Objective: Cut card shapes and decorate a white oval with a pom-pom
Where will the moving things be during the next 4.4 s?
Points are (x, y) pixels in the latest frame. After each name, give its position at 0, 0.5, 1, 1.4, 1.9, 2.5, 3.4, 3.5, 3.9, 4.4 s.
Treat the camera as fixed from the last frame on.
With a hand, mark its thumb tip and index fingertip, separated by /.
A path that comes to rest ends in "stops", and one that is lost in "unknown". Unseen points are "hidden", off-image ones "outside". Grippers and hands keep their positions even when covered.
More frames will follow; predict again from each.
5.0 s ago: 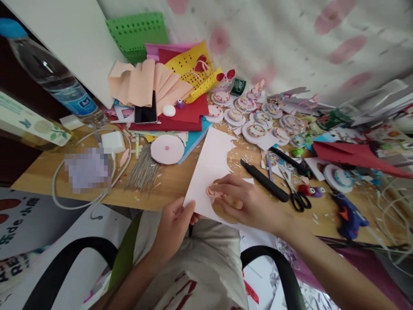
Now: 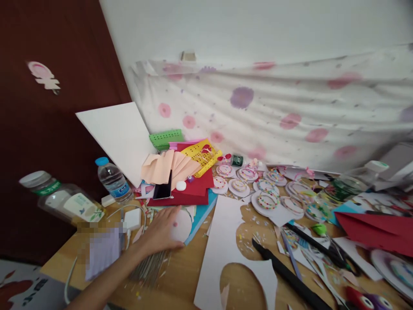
large white card with oval cut-outs: (223, 245) (223, 245) (230, 235) (210, 239) (216, 272) (211, 264) (211, 264) (211, 264) (211, 264) (219, 264)
white oval with pink pom-pom: (177, 226) (199, 227) (199, 239) (171, 252) (207, 251) (217, 242) (215, 242) (216, 241) (216, 239) (223, 233)
left hand: (180, 246)/(182, 208) (200, 258)/(201, 201) (198, 266)/(210, 225) (176, 269)/(170, 221) (211, 277)/(210, 229) (202, 274)/(212, 253) (204, 270)/(212, 255) (204, 268)/(212, 255) (195, 257)/(197, 242) (207, 253)/(204, 243)

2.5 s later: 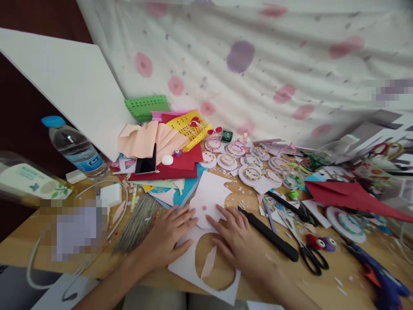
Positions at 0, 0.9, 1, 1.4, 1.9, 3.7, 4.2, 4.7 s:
white oval with pink pom-pom: (205, 211) (205, 211) (205, 210) (202, 210) (208, 203) (300, 205) (311, 211) (311, 211)
small white card offcut: hidden hidden hidden hidden hidden (203, 203) (200, 205) (219, 191)
left hand: (190, 241)/(200, 221) (192, 237)/(200, 223) (191, 235)/(200, 223) (182, 227)/(184, 213) (195, 221)/(191, 213) unknown
right hand: (219, 237)/(208, 218) (222, 222)/(217, 203) (225, 221)/(220, 204) (208, 233)/(213, 198) (219, 216)/(223, 200) (298, 213)/(311, 198) (203, 219)/(216, 197) (229, 191)/(230, 192)

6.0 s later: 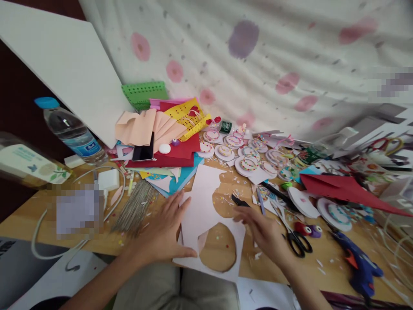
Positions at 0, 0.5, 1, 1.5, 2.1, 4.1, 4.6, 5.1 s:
large white card with oval cut-outs: (208, 215) (208, 215) (208, 215) (208, 215) (202, 220) (198, 216) stops
small white card offcut: (196, 219) (203, 201) (196, 208) (195, 207) (190, 161) (192, 229) (172, 220) (157, 217)
left hand: (191, 250)/(190, 200) (198, 218)/(208, 184) (189, 221)/(204, 189) (184, 216)/(201, 184) (188, 157)/(204, 164) (162, 240)/(201, 205) (133, 223)/(179, 196) (134, 231)/(162, 198)
right hand: (247, 219)/(235, 208) (272, 209)/(268, 200) (272, 165)/(272, 167) (258, 216)/(254, 208) (235, 252)/(219, 232) (212, 204)/(210, 207) (222, 195)/(220, 196) (228, 196)/(226, 193)

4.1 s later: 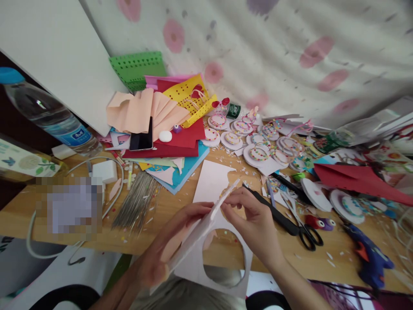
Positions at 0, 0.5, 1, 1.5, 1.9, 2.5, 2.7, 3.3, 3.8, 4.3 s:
small white card offcut: (200, 231) (177, 219) (159, 216) (175, 214) (175, 215) (170, 208) stops
left hand: (169, 270)/(214, 211) (130, 232)/(185, 195) (133, 242)/(165, 197) (171, 236)/(174, 198) (179, 227)/(183, 205) (215, 224)/(222, 224) (212, 220)/(218, 222) (205, 218)/(210, 216) (201, 222)/(206, 221) (201, 222)/(206, 223)
right hand: (223, 203)/(221, 206) (234, 192)/(231, 193) (239, 191)/(236, 187) (244, 196)/(242, 198) (239, 205)/(234, 208) (215, 224)/(214, 217) (216, 221)/(225, 213) (220, 194)/(212, 183) (227, 193)/(218, 180) (225, 197)/(224, 180)

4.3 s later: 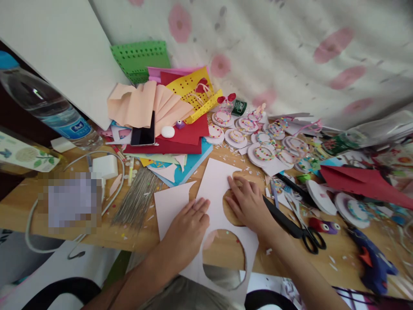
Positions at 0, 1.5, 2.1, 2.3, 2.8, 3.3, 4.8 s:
left hand: (202, 222)/(208, 222) (202, 224)/(206, 225) (202, 223)/(206, 224) (202, 223)/(206, 224) (202, 223)/(206, 222) (201, 224)/(206, 223) (225, 221)/(229, 222)
right hand: (228, 197)/(228, 179) (219, 185)/(215, 183) (221, 188)/(218, 184) (220, 186)/(217, 187) (220, 184)/(217, 186) (227, 186)/(226, 188) (228, 224)/(223, 222)

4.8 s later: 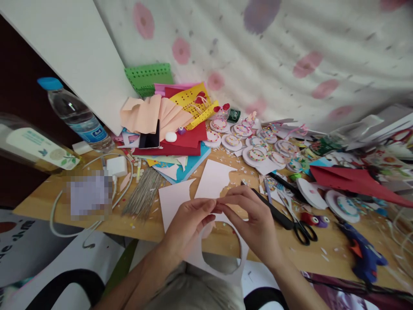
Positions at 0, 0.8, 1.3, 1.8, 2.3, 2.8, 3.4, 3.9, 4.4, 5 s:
left hand: (217, 201)/(221, 205) (175, 205)/(166, 228) unknown
right hand: (220, 205)/(216, 202) (247, 192)/(243, 188) (219, 192)/(212, 184) (219, 192)/(212, 184) (220, 193)/(212, 186) (215, 186)/(210, 188) (218, 180)/(214, 180) (219, 177)/(217, 179) (215, 186)/(211, 187) (217, 180)/(216, 182)

